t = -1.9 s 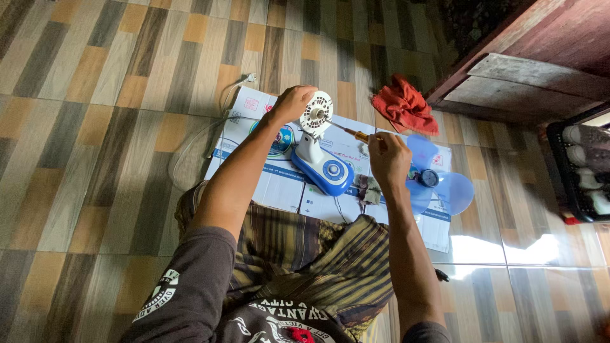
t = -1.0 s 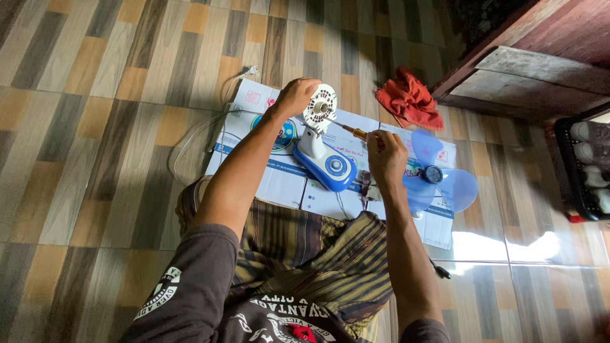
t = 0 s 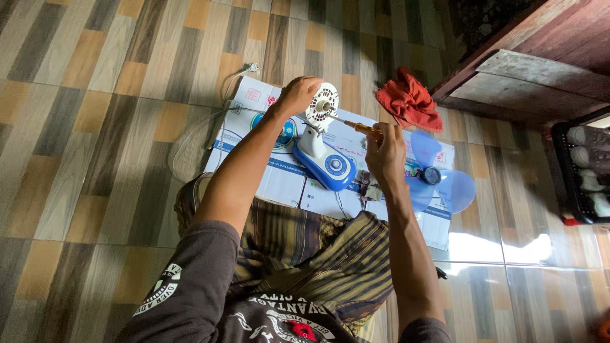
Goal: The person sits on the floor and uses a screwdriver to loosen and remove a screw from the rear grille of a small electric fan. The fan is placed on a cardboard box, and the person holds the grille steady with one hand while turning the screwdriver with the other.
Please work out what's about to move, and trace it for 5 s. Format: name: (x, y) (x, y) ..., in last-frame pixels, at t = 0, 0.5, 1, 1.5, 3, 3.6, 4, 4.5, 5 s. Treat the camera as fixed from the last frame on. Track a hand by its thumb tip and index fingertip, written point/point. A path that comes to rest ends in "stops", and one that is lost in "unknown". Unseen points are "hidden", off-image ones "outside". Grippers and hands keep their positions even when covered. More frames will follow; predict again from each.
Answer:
left hand: (317, 84)/(321, 81) (318, 84)/(322, 81) (328, 101)/(323, 80) (309, 129)/(323, 76) stops
right hand: (370, 137)/(378, 126) (373, 135)/(381, 125) (372, 129)/(386, 118) (376, 120)/(388, 118) (376, 115)/(387, 109) (379, 117)/(388, 114) (372, 131)/(382, 116) (377, 122)/(387, 113) (377, 123)/(389, 120)

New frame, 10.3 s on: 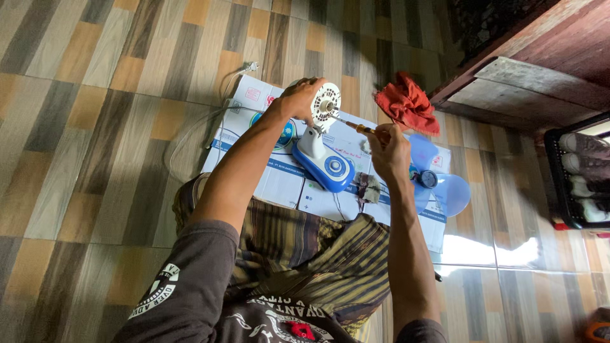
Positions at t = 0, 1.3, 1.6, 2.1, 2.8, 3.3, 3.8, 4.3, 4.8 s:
amber-handled screwdriver: (362, 129) (355, 130) (355, 130) (355, 129) (351, 123) (356, 125) (346, 120) (345, 116) (352, 124)
right hand: (371, 136)/(379, 132) (366, 133)/(371, 132) (366, 134)/(371, 132) (364, 132)/(370, 129) (358, 127)/(363, 121) (370, 121)/(378, 124) (350, 118)/(359, 118) (350, 113)/(358, 112) (361, 131)/(367, 122)

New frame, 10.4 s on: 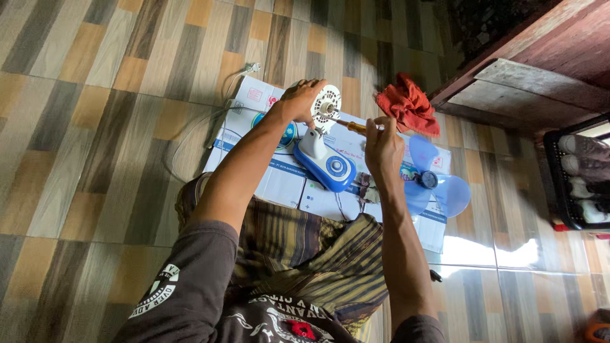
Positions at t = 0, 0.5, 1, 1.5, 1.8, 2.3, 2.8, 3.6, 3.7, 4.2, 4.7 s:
right hand: (371, 123)/(378, 124) (368, 130)/(374, 122) (371, 136)/(373, 123) (372, 127)/(378, 125) (369, 135)/(374, 121) (370, 126)/(381, 122) (372, 124)/(379, 117) (371, 124)/(380, 121) (373, 126)/(383, 122) (373, 123)/(381, 117) (366, 132)/(373, 110)

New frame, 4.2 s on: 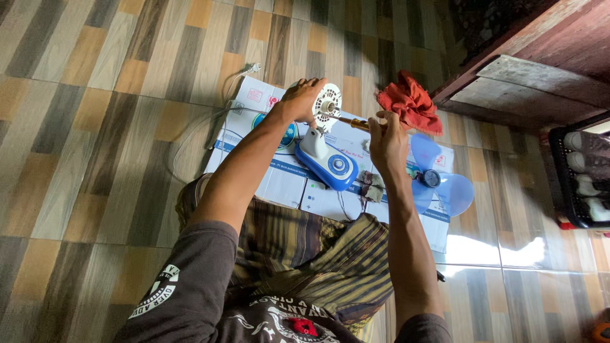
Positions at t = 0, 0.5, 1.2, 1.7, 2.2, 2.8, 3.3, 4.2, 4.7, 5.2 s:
amber-handled screwdriver: (357, 123) (356, 124) (356, 126) (358, 126) (357, 126) (356, 125) (358, 125) (362, 117) (363, 113) (364, 109)
right hand: (373, 122)/(381, 116) (367, 131)/(373, 109) (364, 135)/(374, 125) (371, 132)/(381, 123) (372, 125)/(378, 129) (362, 131)/(372, 125) (371, 124)/(378, 127) (374, 121)/(381, 121) (372, 125)/(380, 109) (377, 111)/(389, 108)

